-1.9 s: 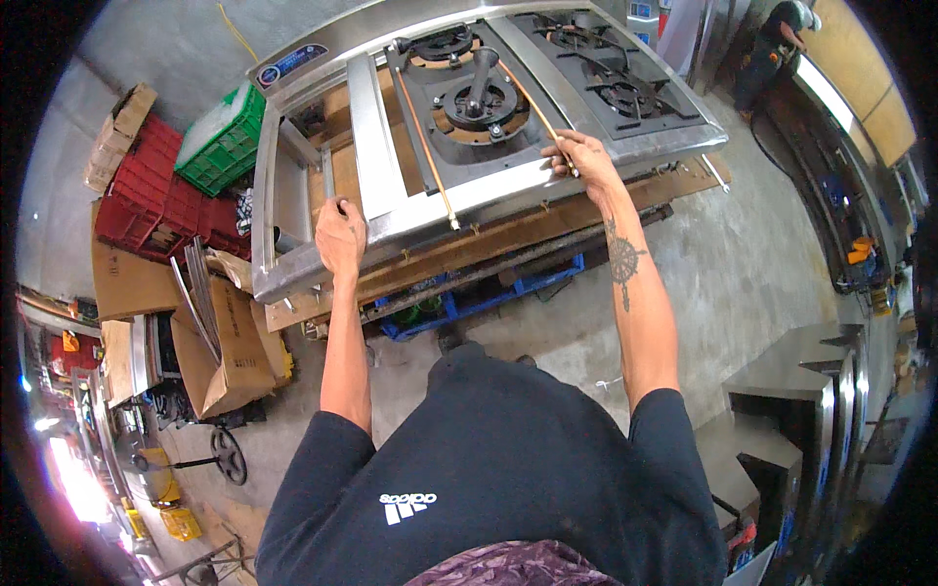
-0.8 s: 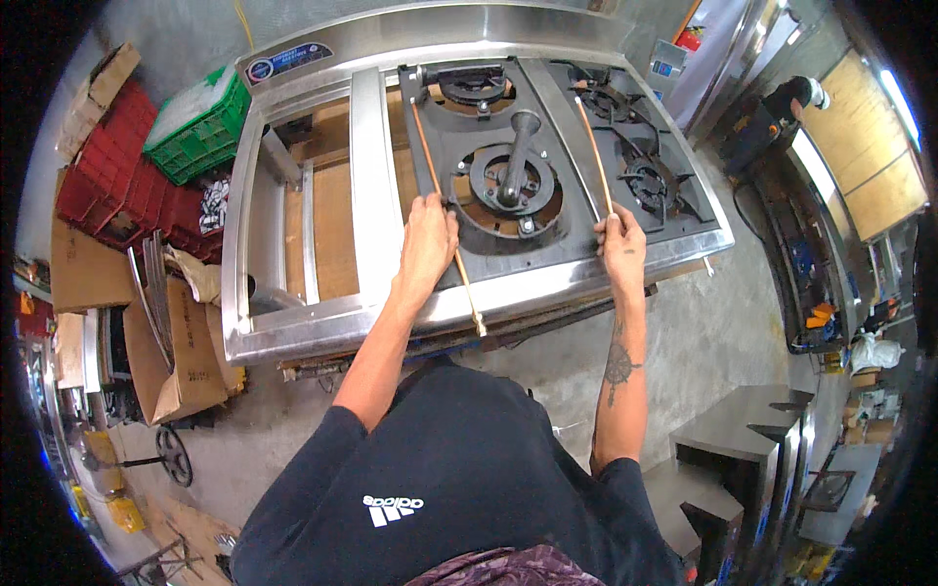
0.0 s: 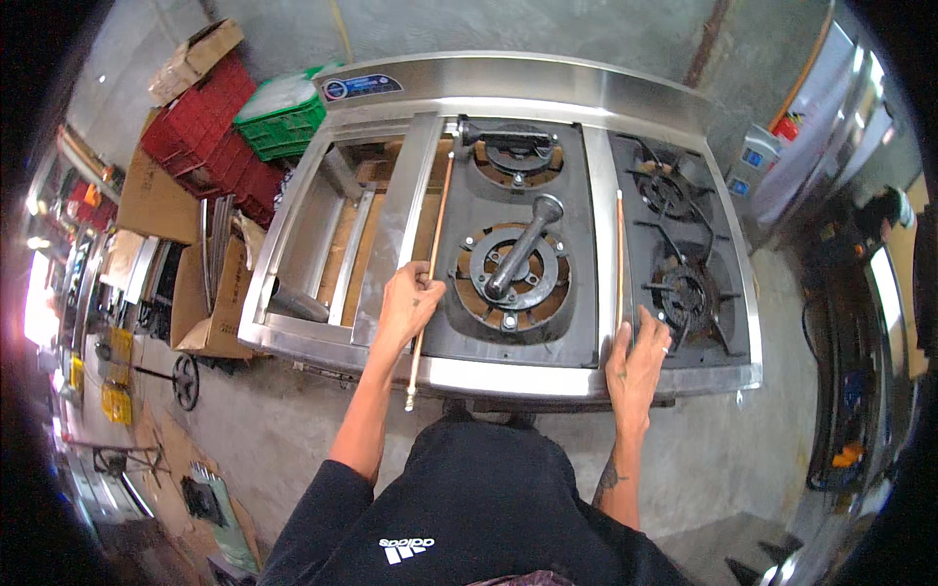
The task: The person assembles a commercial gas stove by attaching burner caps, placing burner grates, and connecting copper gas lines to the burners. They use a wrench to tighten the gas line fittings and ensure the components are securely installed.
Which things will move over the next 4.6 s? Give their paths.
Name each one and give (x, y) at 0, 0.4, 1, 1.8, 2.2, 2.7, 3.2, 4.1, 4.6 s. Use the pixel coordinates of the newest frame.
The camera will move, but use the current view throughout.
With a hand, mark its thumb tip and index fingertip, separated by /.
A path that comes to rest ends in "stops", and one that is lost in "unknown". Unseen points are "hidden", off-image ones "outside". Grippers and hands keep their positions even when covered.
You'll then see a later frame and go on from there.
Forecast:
long copper tube: (432, 271) (364, 281) (305, 222) (348, 305) (348, 274) (338, 270) stops
left hand: (432, 285)/(424, 273) (363, 293)/(374, 278) (306, 230)/(319, 216) (334, 307)/(344, 285) (311, 334)/(320, 313) (297, 350)/(305, 329) (294, 348)/(298, 324) (299, 348)/(310, 334) (291, 347)/(307, 339)
right hand: (628, 326)/(645, 308) (519, 293)/(516, 269) (339, 262)/(346, 264) (378, 212)/(380, 218) (417, 192)/(413, 196) (402, 179)/(406, 176) (394, 176)/(401, 176) (401, 177)/(402, 176) (395, 184)/(393, 183)

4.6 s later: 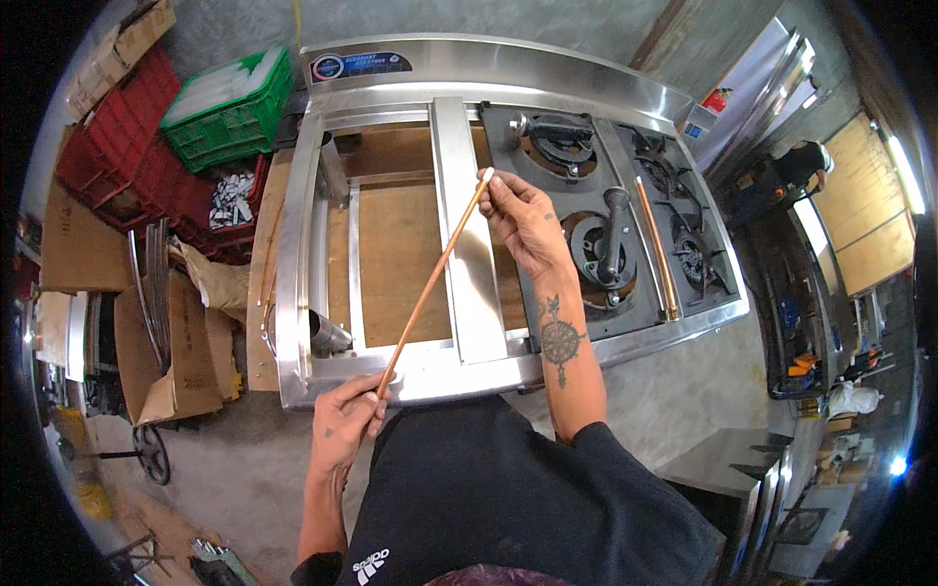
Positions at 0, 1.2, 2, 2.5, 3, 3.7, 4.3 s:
long copper tube: (429, 286) (385, 301) (357, 242) (348, 194) (366, 175) (380, 126) (382, 129)
left hand: (376, 393)/(388, 376) (336, 394)/(327, 375) (373, 233)/(362, 233) (373, 185)/(373, 180) (385, 168)/(389, 162) (383, 129)/(398, 122) (372, 138)/(397, 125)
right hand: (496, 179)/(480, 177) (484, 169)/(473, 172) (413, 184)/(402, 184) (423, 149)/(412, 151) (477, 126)/(467, 124) (497, 127)/(492, 124) (497, 128)/(492, 126)

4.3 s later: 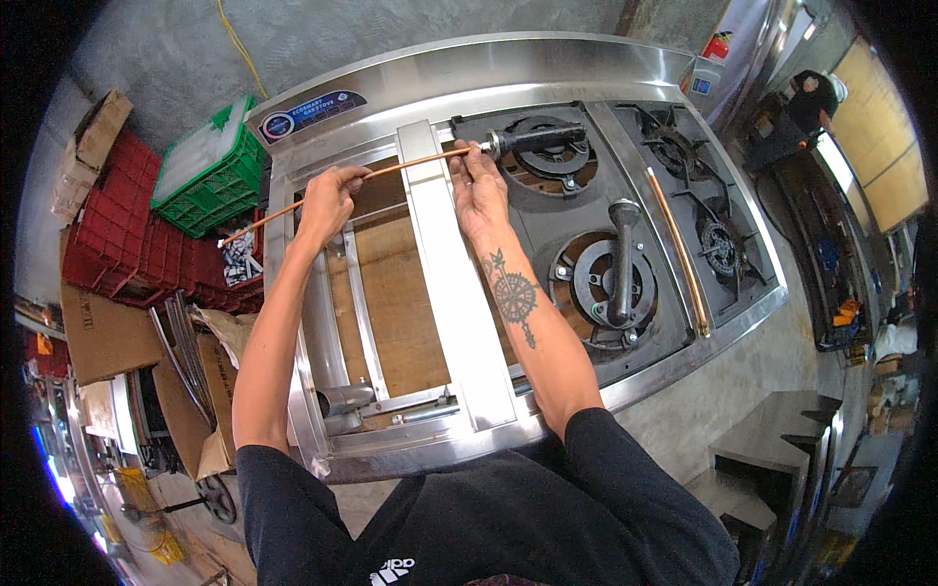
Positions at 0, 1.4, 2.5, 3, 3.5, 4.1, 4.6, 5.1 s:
right hand: (473, 148)/(468, 146) (481, 142)/(473, 142) (482, 142)/(477, 139) (482, 140)/(477, 141) stops

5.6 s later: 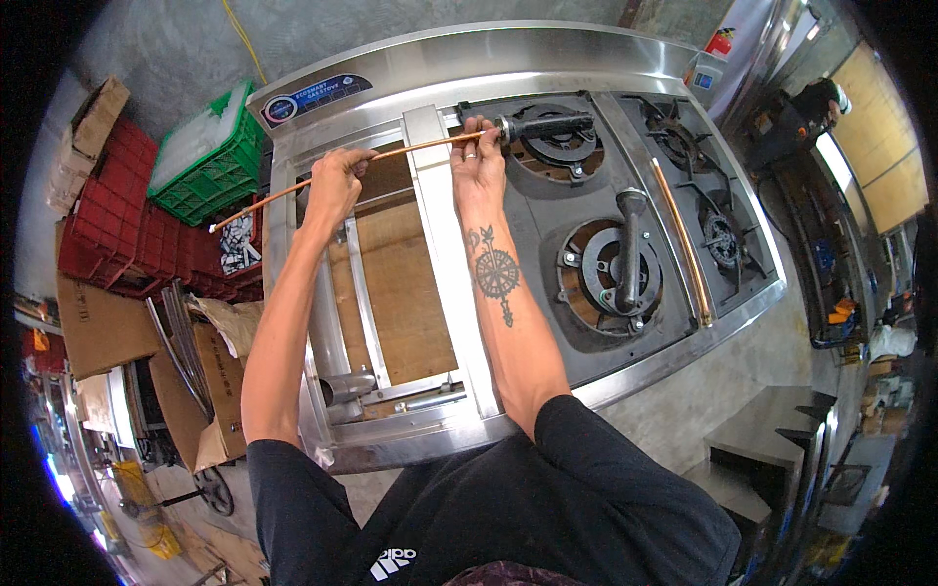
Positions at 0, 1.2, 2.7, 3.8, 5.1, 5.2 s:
long copper tube: (349, 166) (349, 164) (352, 167) (343, 171) (368, 168) (377, 164)
left hand: (348, 173)/(371, 153) (345, 175)/(369, 153) (348, 175)/(371, 155) (358, 173)/(377, 154) (486, 119)/(478, 104) (520, 125)/(508, 105)
right hand: (495, 126)/(488, 122) (495, 129)/(487, 122) (495, 126)/(479, 123) (496, 133)/(495, 123) (625, 211)/(640, 213) (614, 209)/(634, 217)

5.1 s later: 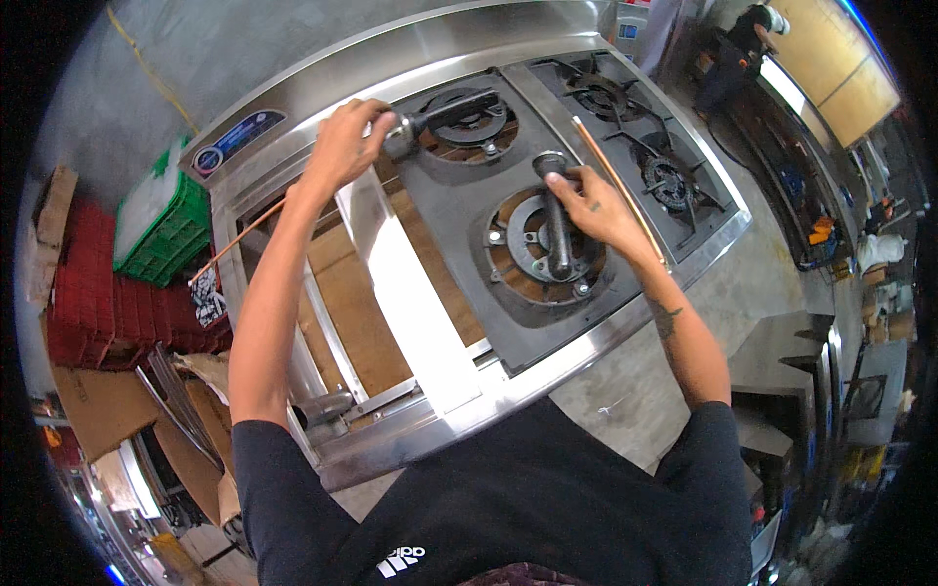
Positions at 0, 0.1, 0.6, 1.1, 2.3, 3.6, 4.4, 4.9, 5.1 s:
long copper tube: (290, 198) (298, 192) (322, 172) (221, 210) (362, 528) (379, 558) (384, 554) (383, 558) (387, 563)
black double-burner plate: (501, 183) (501, 183) (495, 186) (486, 175) (354, 364) (361, 391) stops
left hand: (388, 121)/(381, 109) (426, 119)/(413, 102) (446, 122)/(421, 121) (434, 90)/(397, 87) (276, 391)/(269, 405) (356, 513)/(338, 516) (356, 519)/(342, 520) (359, 528)/(343, 528) (359, 531)/(344, 527)
right hand: (548, 177)/(569, 176) (537, 177)/(564, 180) (537, 183)/(559, 179) (547, 170)/(566, 162) (357, 291)/(350, 257) (290, 426)/(288, 420) (296, 407)/(291, 422) (299, 413)/(293, 417) (298, 425)/(289, 433)

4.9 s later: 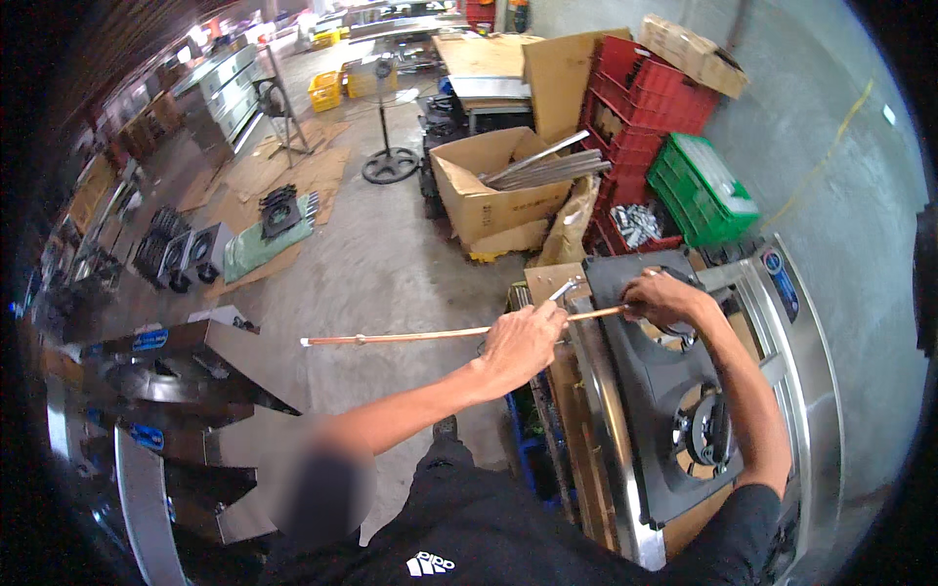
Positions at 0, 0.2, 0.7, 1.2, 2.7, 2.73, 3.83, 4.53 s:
left hand: (550, 334)/(556, 321) (547, 333)/(555, 322) (545, 333)/(556, 318) (533, 320)/(539, 315) (555, 322)/(550, 319) stops
right hand: (636, 317)/(630, 310) (633, 315)/(626, 304) (632, 314)/(628, 306) (617, 311)/(613, 291) (625, 318)/(618, 302) (622, 318)/(615, 305) (626, 308)/(623, 303) (628, 313)/(626, 307)

